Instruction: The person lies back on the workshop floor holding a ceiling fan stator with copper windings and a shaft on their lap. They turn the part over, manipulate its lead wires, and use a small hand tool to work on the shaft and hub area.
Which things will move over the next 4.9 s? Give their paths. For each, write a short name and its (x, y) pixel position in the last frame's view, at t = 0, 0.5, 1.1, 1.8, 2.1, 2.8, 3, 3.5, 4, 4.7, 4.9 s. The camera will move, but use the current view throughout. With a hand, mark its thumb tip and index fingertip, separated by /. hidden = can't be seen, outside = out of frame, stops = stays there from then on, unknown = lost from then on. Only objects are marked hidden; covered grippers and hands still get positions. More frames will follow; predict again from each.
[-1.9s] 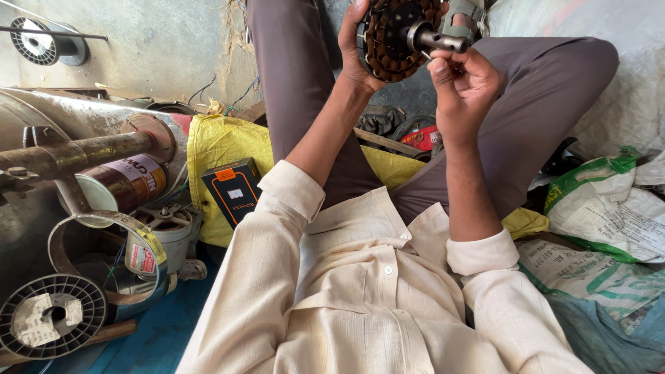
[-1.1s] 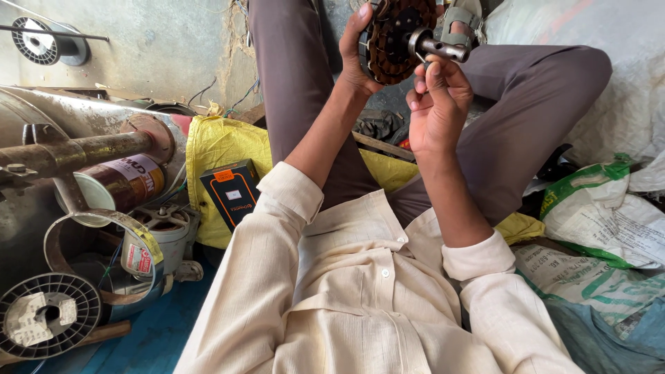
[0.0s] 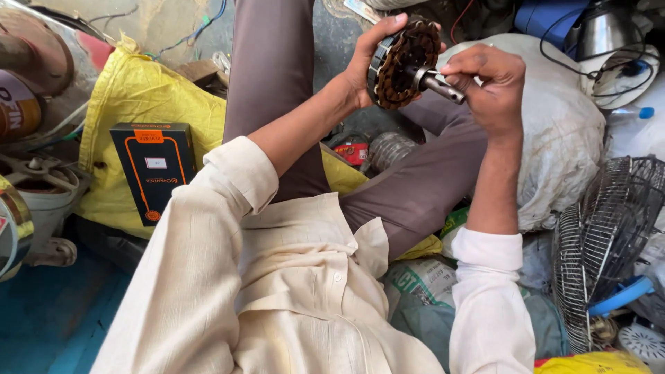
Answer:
small thin metal pick tool: (435, 72) (440, 73) (434, 80) (428, 88) (427, 90) (420, 92) (421, 95) (427, 104) (515, 119) (447, 92) (453, 102)
left hand: (397, 18)/(440, 30) (400, 23)/(439, 26) (395, 24)/(436, 31) (394, 25)/(437, 34) (394, 25)/(435, 36) (396, 29)/(433, 33) (398, 29)/(434, 35) (404, 46)/(433, 23) (376, 10)/(435, 18) (393, 20)/(450, 37) (397, 25)/(453, 43)
right hand: (441, 75)/(447, 70) (444, 78)/(451, 72) (438, 92)/(446, 84) (436, 93)/(437, 88) (437, 95)/(436, 94) (436, 100)/(431, 97) (436, 103)/(429, 101) (437, 109)/(428, 109) (517, 133)/(528, 123) (473, 108)/(452, 103) (472, 110)/(457, 103)

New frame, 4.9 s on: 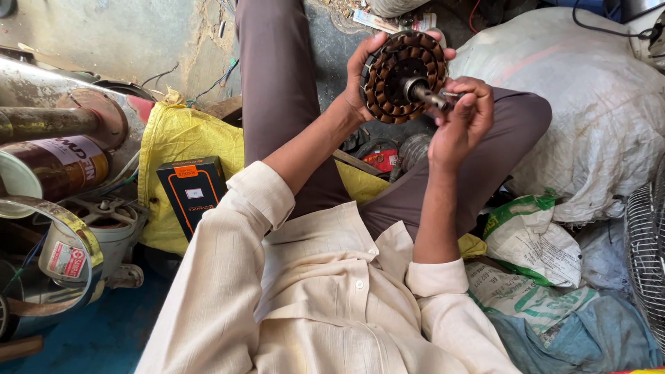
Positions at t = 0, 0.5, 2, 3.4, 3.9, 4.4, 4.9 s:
copper-wound fan stator with shaft: (405, 78) (407, 88) (396, 64) (398, 67) stops
small thin metal pick tool: (451, 95) (435, 102) (416, 91) (425, 91) (436, 88) (433, 89) (440, 89)
left hand: (376, 35)/(439, 36) (389, 51)/(447, 51) (377, 34)/(417, 14) (374, 34)/(422, 20) (380, 33)/(429, 24) (380, 33)/(435, 33) (377, 27)/(432, 28)
right hand: (471, 98)/(457, 94) (450, 99)/(441, 94) (419, 98)/(420, 90) (428, 95)/(428, 91) (435, 88)/(439, 84) (442, 93)/(441, 91) (442, 93)/(448, 81)

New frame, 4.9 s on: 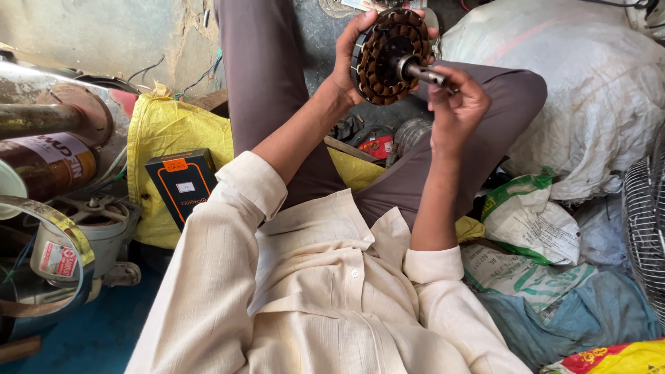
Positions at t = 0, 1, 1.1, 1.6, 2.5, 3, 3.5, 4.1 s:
copper-wound fan stator with shaft: (393, 58) (394, 60) (393, 58) (391, 56) (391, 53) (381, 41) (386, 40) (382, 33)
small thin metal pick tool: (434, 77) (426, 78) (424, 80) (413, 84) (452, 75) (472, 70) (463, 71) (467, 65)
left hand: (366, 15)/(423, 14) (370, 19)/(425, 18) (368, 19)/(424, 17) (364, 16)/(420, 13) (359, 9)/(419, 2) (337, 7)/outside (339, 5)/outside outside
right hand: (436, 82)/(442, 68) (428, 82)/(431, 77) (424, 83)/(427, 81) (419, 89)/(419, 82) (452, 82)/(464, 73) (469, 79)/(482, 65) (468, 77)/(477, 73) (467, 75)/(473, 74)

